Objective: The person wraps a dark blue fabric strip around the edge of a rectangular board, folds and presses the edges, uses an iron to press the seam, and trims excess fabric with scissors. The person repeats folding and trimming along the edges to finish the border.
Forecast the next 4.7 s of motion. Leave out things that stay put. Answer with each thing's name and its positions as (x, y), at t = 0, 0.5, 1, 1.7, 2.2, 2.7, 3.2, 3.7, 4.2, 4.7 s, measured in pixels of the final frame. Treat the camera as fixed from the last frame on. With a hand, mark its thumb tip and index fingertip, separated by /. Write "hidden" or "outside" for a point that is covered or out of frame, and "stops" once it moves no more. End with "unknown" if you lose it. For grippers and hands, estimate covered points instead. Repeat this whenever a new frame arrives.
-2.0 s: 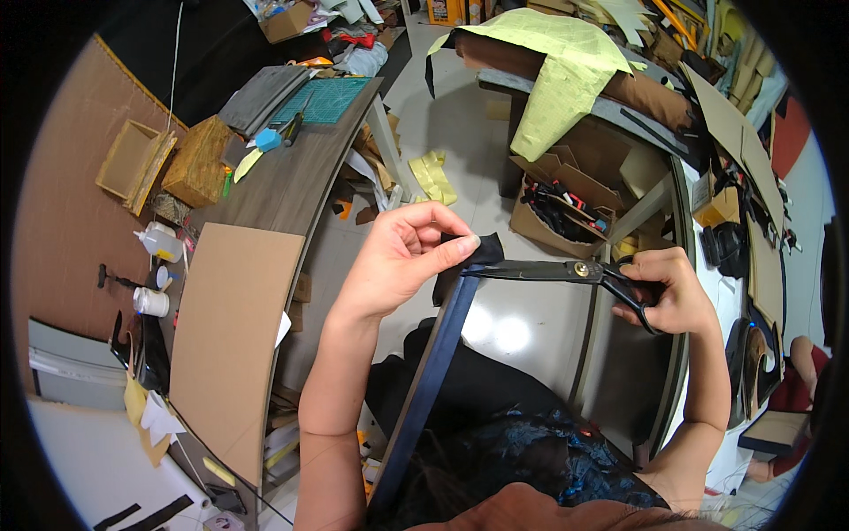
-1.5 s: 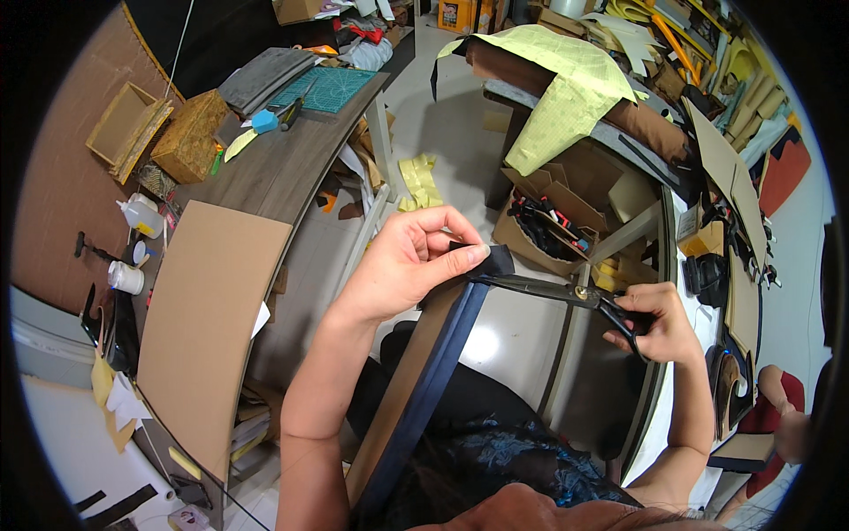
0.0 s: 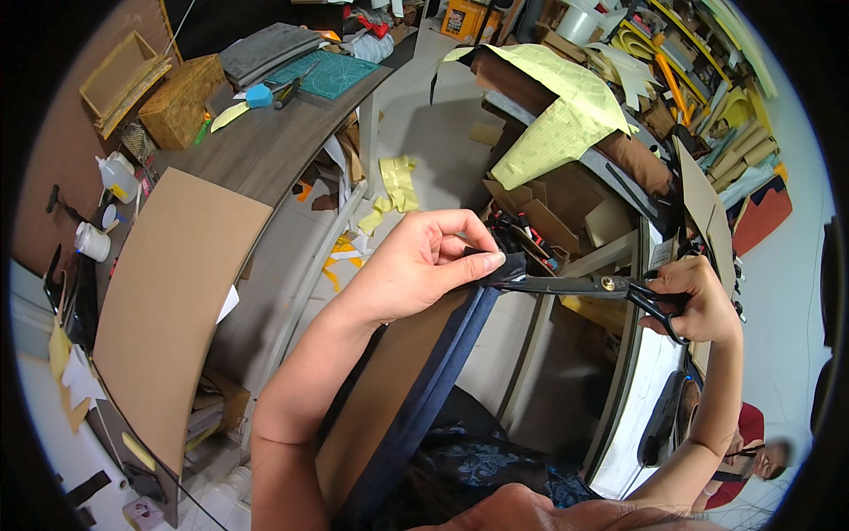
large black scissors: (608, 284) (614, 279) (620, 256) (618, 270) (613, 281) (613, 279) (611, 272) (604, 275) (586, 272) (601, 228)
small dark blue fabric scrap: (509, 267) (516, 270) (522, 269) (520, 270) (517, 271) (517, 271) (517, 269) (514, 271) (510, 266) (405, 200)
left hand: (498, 262)/(493, 260) (502, 268)/(495, 266) (509, 266)/(502, 266) (506, 270)/(499, 266) (506, 272)/(499, 269) (505, 273)/(500, 270) (505, 273)/(500, 270) (508, 270)/(501, 271) (506, 269)/(499, 270) (402, 195)/(402, 180)
right hand: (648, 323)/(651, 292) (661, 313)/(659, 283) (683, 286)/(676, 259) (671, 306)/(663, 275) (657, 313)/(653, 285) (659, 312)/(654, 281) (664, 306)/(658, 274) (655, 308)/(649, 277) (641, 301)/(636, 274) (602, 270)/(604, 246)

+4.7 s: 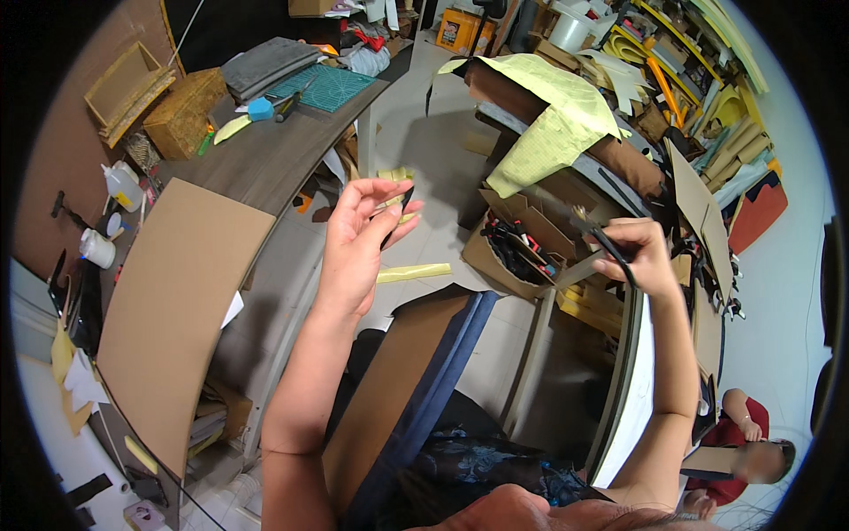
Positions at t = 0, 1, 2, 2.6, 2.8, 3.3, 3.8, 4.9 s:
large black scissors: (588, 226) (445, 242) (256, 176) stops
board edged with dark blue fabric: (402, 392) (389, 395) (313, 395) (363, 434) (379, 448) (381, 449) (385, 445) (376, 438)
small dark blue fabric scrap: (402, 206) hidden (220, 272) stops
left hand: (398, 201)/(398, 187) (245, 263)/(228, 250) (319, 400)/(304, 349) (389, 446)/(390, 387) (407, 456)/(412, 400) (397, 480)/(418, 415) (405, 476)/(424, 404) (405, 475)/(423, 401)
right hand: (592, 267)/(593, 244) (447, 288)/(447, 275) (276, 198)/(276, 186) (481, 340)/(464, 321) (500, 358)/(487, 337) (503, 372)/(495, 356) (512, 365)/(509, 354) (496, 357)/(494, 341)

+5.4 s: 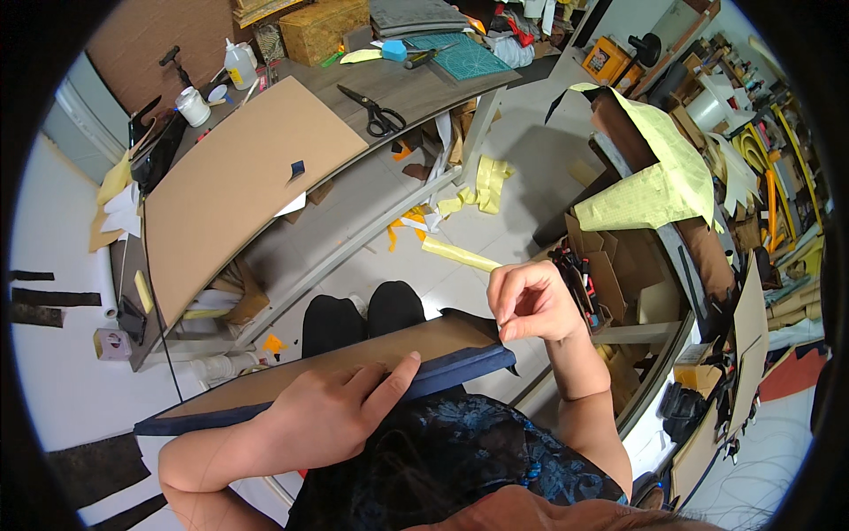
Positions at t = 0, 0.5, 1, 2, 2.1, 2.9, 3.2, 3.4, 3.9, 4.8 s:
board edged with dark blue fabric: (348, 369) (349, 367) (351, 366) (349, 364) (349, 364) (357, 359) (339, 335) (331, 321) (238, 281) (120, 369)
left hand: (362, 413)/(410, 356) (360, 413)/(411, 354) (363, 413)/(411, 351) (360, 415)/(407, 351) (361, 417)/(409, 352) (379, 375)/(363, 345) (370, 314)/(324, 309) (289, 288)/(257, 293) (56, 382)/(61, 354) (130, 364)/(62, 331)
right hand: (499, 340)/(505, 321) (512, 372)/(510, 346) (521, 375)/(516, 340) (502, 370)/(493, 337) (515, 367)/(488, 334) (542, 291)/(498, 260) (508, 296)/(499, 274) (517, 289)/(524, 275) (408, 261)/(411, 219) (224, 432)/(184, 384)

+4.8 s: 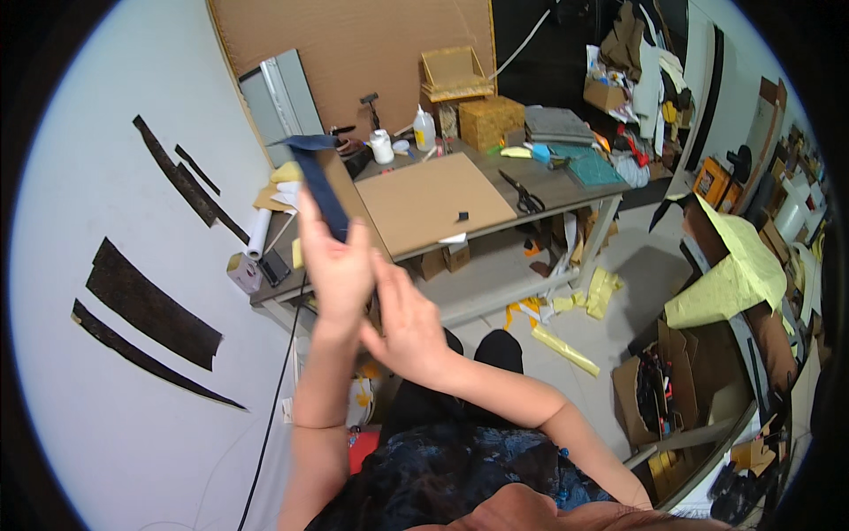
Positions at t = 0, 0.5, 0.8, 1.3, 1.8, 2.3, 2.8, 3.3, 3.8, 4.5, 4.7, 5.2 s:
board edged with dark blue fabric: (345, 219) (324, 265) (328, 269) (360, 262) (391, 256) (400, 260) (400, 266) (398, 267) (384, 268) (411, 219) (395, 261) (404, 258)
left hand: (360, 217)/(321, 171) (305, 278)/(255, 226) (241, 269)/(223, 216) (212, 268)/(220, 249) (231, 259)/(231, 238) (236, 257)/(233, 232) (228, 269)/(227, 243) (226, 269)/(226, 244) (235, 257)/(236, 233) (290, 177)/(300, 180) (299, 186)/(310, 190) (318, 178)/(330, 189)
right hand: (368, 319)/(382, 254) (377, 386)/(369, 331) (428, 267)/(443, 246) (471, 259)/(463, 263) (516, 131)/(515, 134) (521, 168)/(529, 148) (526, 170)/(545, 161) (536, 154)/(536, 160) (535, 162)/(531, 139) (477, 219)/(488, 205) (522, 192)/(523, 200) (528, 198)/(533, 194)

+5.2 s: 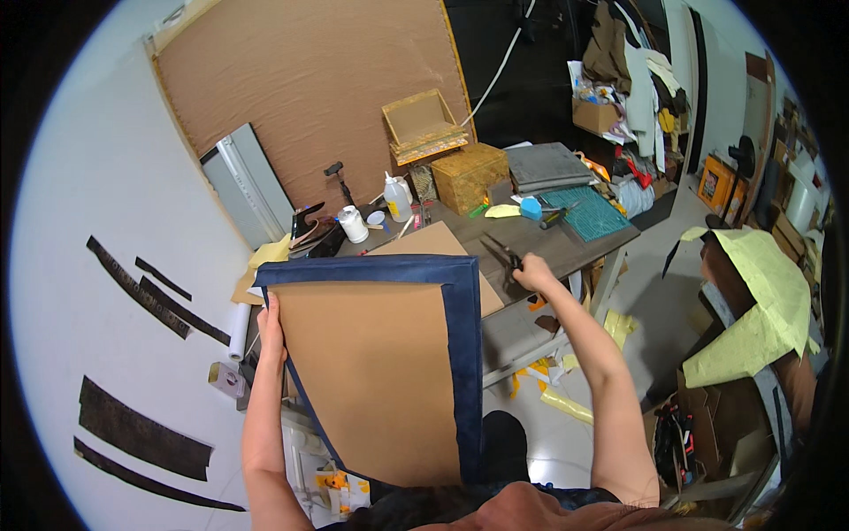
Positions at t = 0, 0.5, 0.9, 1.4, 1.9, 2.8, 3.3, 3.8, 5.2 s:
large black scissors: (513, 259) (610, 270) (618, 301) (608, 289) (600, 288) (603, 288) (605, 178) (492, 259) (472, 266)
board edged with dark blue fabric: (378, 369) (359, 382) (359, 388) (359, 389) (361, 388) (362, 385) (356, 388) (334, 393) (252, 257)
left hand: (271, 293)/(289, 299) (240, 314)/(263, 316) (228, 319)/(253, 319) (225, 324)/(252, 324) (224, 325)/(250, 322) (226, 323)/(252, 323) (221, 327)/(244, 321) (207, 343)/(231, 335) (98, 202)/(117, 197)
right hand: (518, 271)/(525, 264) (653, 266)/(657, 242) (685, 272)/(702, 258) (693, 251)/(700, 236) (686, 250)/(694, 234) (724, 237)/(713, 189) (643, 231)/(656, 190) (495, 278)/(508, 271) (292, 135)/(297, 137)

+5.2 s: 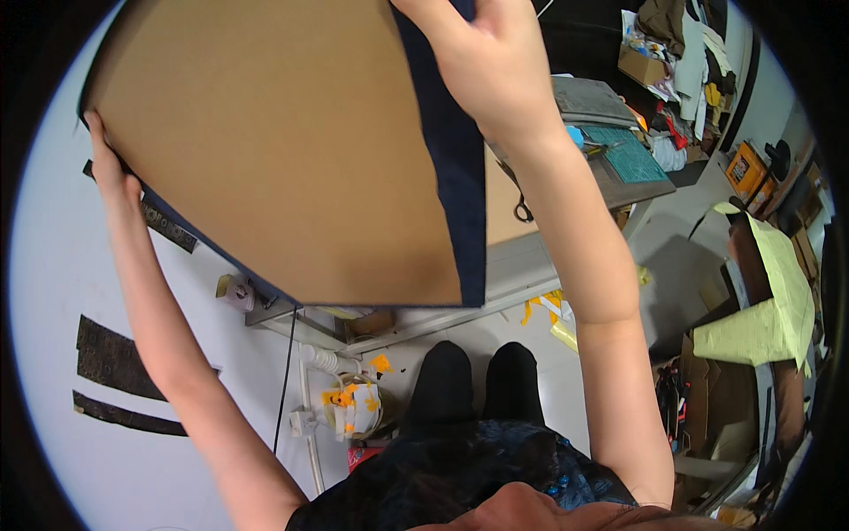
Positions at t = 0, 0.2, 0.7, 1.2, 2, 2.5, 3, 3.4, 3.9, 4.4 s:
large black scissors: (515, 183) (515, 183) (515, 183) (515, 183) (522, 190) (529, 162) outside (331, 24) (325, 11) (333, 14)
board edged with dark blue fabric: (285, 146) (312, 92) (346, 55) (362, 76) outside (287, 4) outside outside (307, 2) (310, 3)
left hand: (95, 115)/(118, 107) (117, 80)/(136, 73) (225, 86)/(222, 91) (275, 75)/(232, 63) (234, 65)/(227, 35) (234, 53)/(228, 35) (230, 53)/(236, 33) (223, 62)/(223, 45) (226, 77)/(221, 62) (225, 76)/(222, 63)
right hand: outside outside (444, 11)/(432, 24) (440, 22)/(430, 40) (528, 229)/(540, 221) (539, 204)/(552, 191) (440, 116)/(449, 97) (446, 84)/(419, 108) (437, 55)/(406, 87) (448, 55)/(417, 85)

